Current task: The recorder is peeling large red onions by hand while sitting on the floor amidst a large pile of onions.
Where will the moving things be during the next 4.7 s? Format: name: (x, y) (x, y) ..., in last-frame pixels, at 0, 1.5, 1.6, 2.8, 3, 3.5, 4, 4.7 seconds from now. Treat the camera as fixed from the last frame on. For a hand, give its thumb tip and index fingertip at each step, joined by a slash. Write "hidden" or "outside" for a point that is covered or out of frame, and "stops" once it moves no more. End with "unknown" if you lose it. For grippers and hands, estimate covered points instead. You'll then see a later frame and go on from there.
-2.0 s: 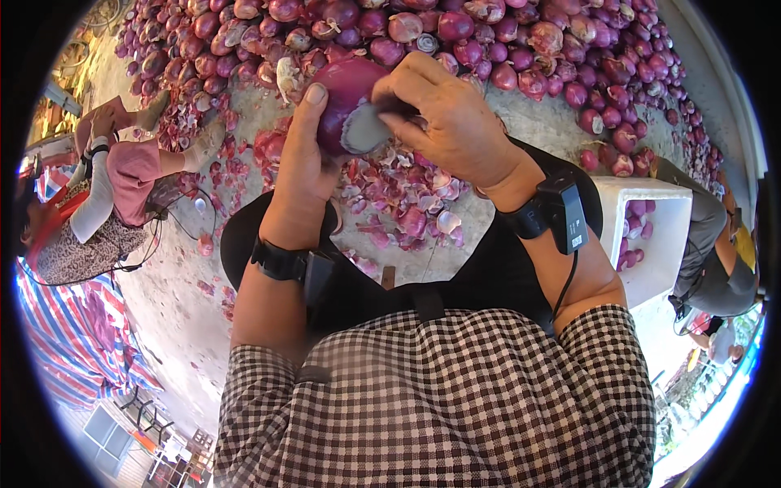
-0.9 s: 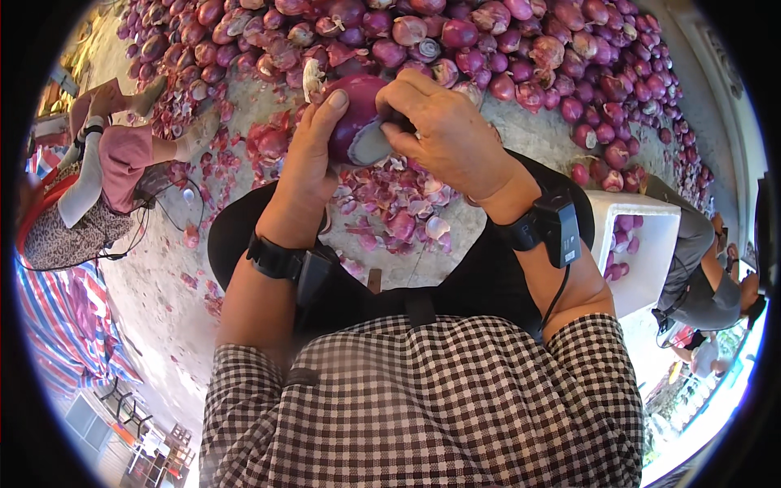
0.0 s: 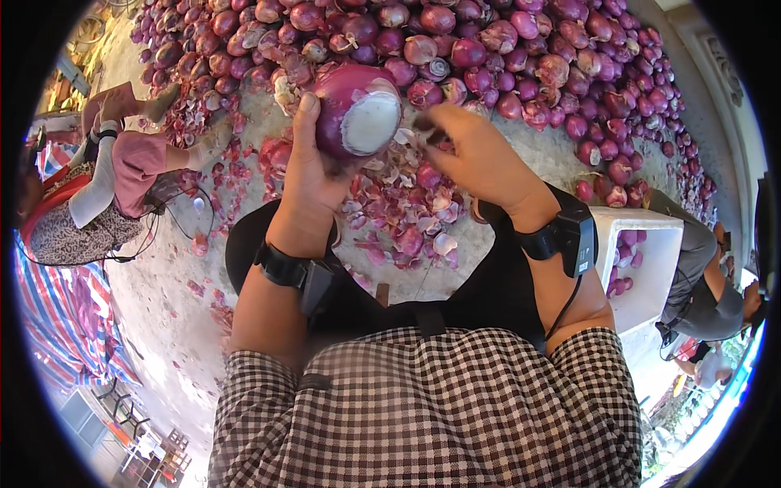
large red onion with a pale cut patch: (358, 112) (350, 116) (351, 117) (348, 122) (349, 122) (369, 132) stops
left hand: (304, 94)/(341, 90) (281, 103)/(350, 87) (281, 104)/(351, 87) (297, 107)/(371, 90) (298, 109)/(379, 91) (304, 105)/(379, 97) (315, 104)/(393, 104) (315, 108)/(394, 109)
right hand: (424, 157)/(422, 121) (414, 128)/(406, 85) (413, 130)/(406, 87) (412, 132)/(413, 106) (411, 126)/(412, 103) (421, 146)/(407, 85) (425, 141)/(421, 102) (423, 140)/(417, 104)

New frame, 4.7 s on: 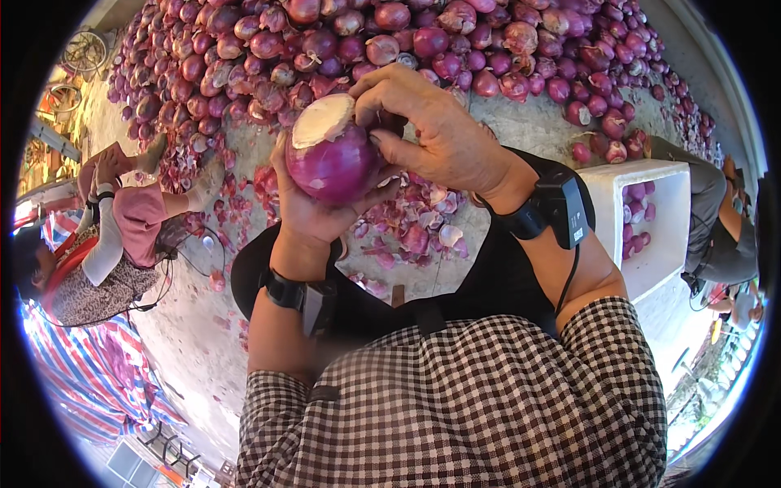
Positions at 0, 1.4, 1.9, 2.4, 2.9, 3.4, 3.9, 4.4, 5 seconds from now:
large red onion with a pale cut patch: (332, 151) (346, 157) (349, 154) (338, 146) (339, 144) (328, 140) (332, 133) (307, 128) (315, 132)
left hand: (279, 136)/(355, 118) (283, 137)/(351, 119) (294, 135)/(355, 122) (280, 134)/(347, 113) (283, 134)/(345, 114) (272, 132)/(335, 104) (272, 127)/(335, 100) (250, 132)/(312, 93) (256, 134)/(324, 95)
right hand: (378, 144)/(361, 111) (390, 152)/(359, 107) (396, 128)/(360, 103) (376, 135)/(369, 106) (377, 116)/(376, 105) (372, 121)/(366, 99) (362, 109)/(365, 98) (372, 54)/(369, 56) (340, 102)/(339, 83)

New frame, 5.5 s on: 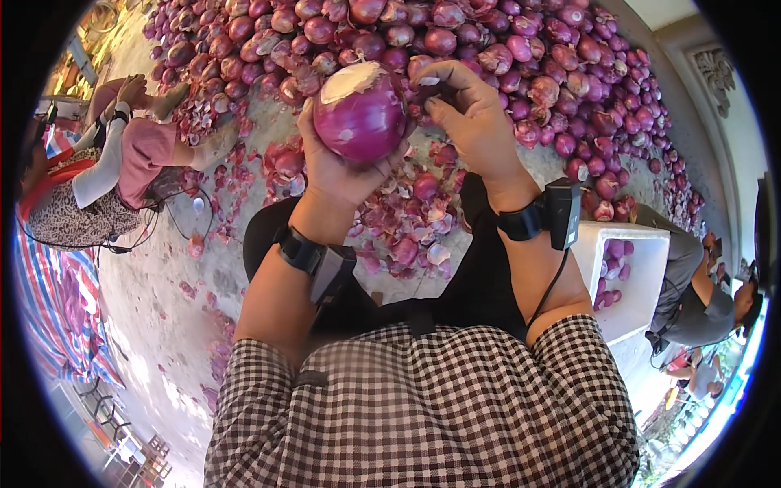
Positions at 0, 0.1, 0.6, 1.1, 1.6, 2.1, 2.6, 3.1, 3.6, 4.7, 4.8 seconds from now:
large red onion with a pale cut patch: (360, 113) (358, 113) (366, 123) (369, 130) (370, 130) (368, 128) (367, 125) (348, 114) (363, 114) (334, 112) (319, 114)
left hand: (308, 101)/(374, 86) (305, 98)/(370, 82) (317, 94)/(371, 90) (324, 98)/(364, 102) (324, 98)/(364, 100) (321, 98)/(360, 97) (315, 94)/(362, 88) (303, 99)/(360, 85) (332, 140)/(361, 84) (311, 92)/(354, 67) (283, 99)/(324, 64)
right hand: (417, 99)/(417, 83) (407, 111)/(410, 90) (409, 116)/(411, 95) (409, 122)/(405, 109) (414, 114)/(408, 108) (409, 112)/(409, 105) (442, 79)/(431, 74) (412, 120)/(412, 98) (412, 145)/(418, 92) (616, 233)/(514, 260) (644, 314)/(551, 363)

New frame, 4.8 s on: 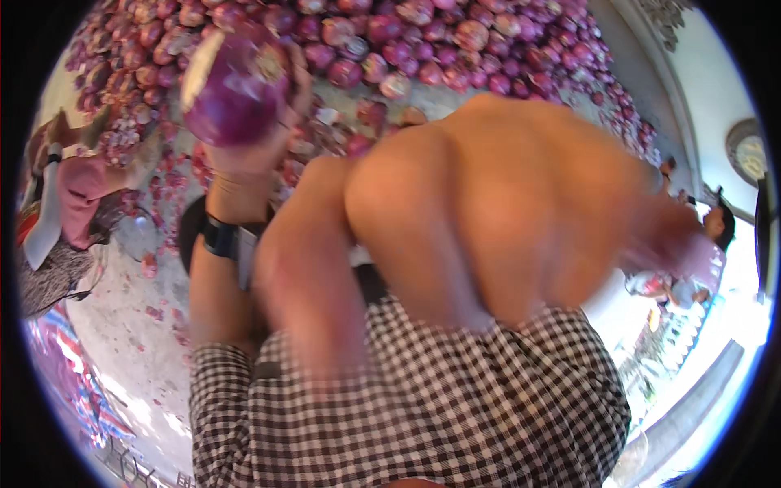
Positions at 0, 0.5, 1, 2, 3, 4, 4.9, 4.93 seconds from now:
large red onion with a pale cut patch: (236, 88) (248, 78) (246, 77) (283, 76) (424, 119) hidden hidden hidden
left hand: (198, 81)/(235, 36) (216, 69)/(262, 28) (216, 67)/(268, 25) (227, 67)/(259, 47) (415, 104)/(413, 101) (422, 79)/(427, 86) (184, 95)/(209, 75) (180, 97)/(206, 76)
right hand: (632, 249)/(522, 324) (638, 397)/(557, 435) (634, 385)/(565, 412) (279, 105)/(315, 32) (432, 106)/(425, 104) (488, 108)/(478, 96) (335, 82)/(332, 75) (329, 86)/(325, 78)

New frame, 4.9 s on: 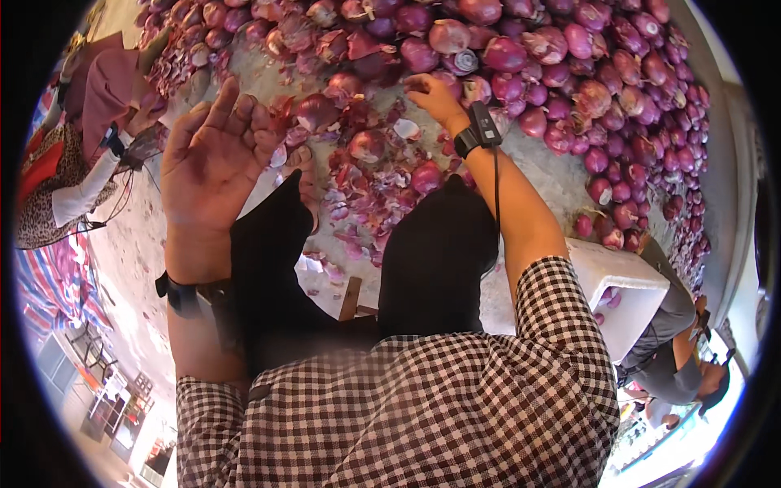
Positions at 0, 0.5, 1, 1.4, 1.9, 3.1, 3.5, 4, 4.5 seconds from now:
large red onion with loose skin and a dry stem: (344, 89) (344, 89) (275, 122) (291, 139) (326, 164) (207, 286) (213, 270) (317, 217) (339, 232)
left hand: (195, 111)/(234, 85) (165, 143)/(196, 111) (162, 170)/(186, 139) (178, 156)/(201, 131) (209, 114)/(241, 86) (234, 79)/(316, 52) (266, 75)/(343, 62) (340, 69)/(388, 70) (367, 161)/(423, 87)
right hand: (407, 95)/(405, 83) (327, 126)/(303, 100) (325, 121)/(308, 115) (353, 153)/(334, 114) (414, 97)/(376, 98) (365, 138)/(368, 63) (334, 179)/(366, 58) (467, 89)/(403, 82) (489, 90)/(427, 88)

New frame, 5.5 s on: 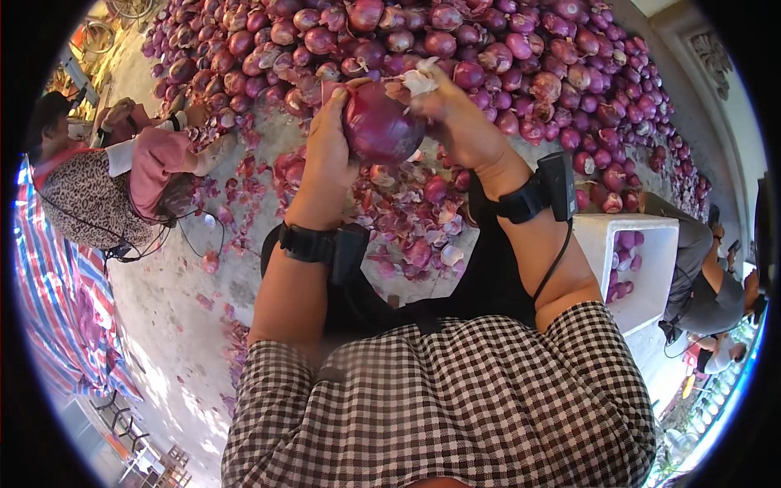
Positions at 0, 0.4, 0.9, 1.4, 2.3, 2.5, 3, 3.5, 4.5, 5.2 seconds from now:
large red onion with loose skin and a dry stem: (383, 122) (380, 115) (426, 75) (393, 113) (394, 115) (391, 115) (399, 117) (402, 140) (411, 149) (400, 143)
left hand: (338, 90)/(364, 79) (317, 88)/(342, 75) (347, 103)/(356, 86) (392, 112)/(382, 81) (388, 108)/(383, 85) (385, 106)/(383, 85) (372, 99)/(386, 90) (400, 109)/(403, 91) (405, 111)/(407, 108) (382, 104)/(386, 99)
right hand: (412, 97)/(403, 72) (395, 101)/(392, 83) (466, 59)/(435, 47) (417, 88)/(405, 77) (460, 54)/(419, 55) (455, 62)/(420, 61) (427, 75)/(420, 71) (409, 105)/(411, 102) (411, 85)/(402, 91) (400, 108)/(398, 98)

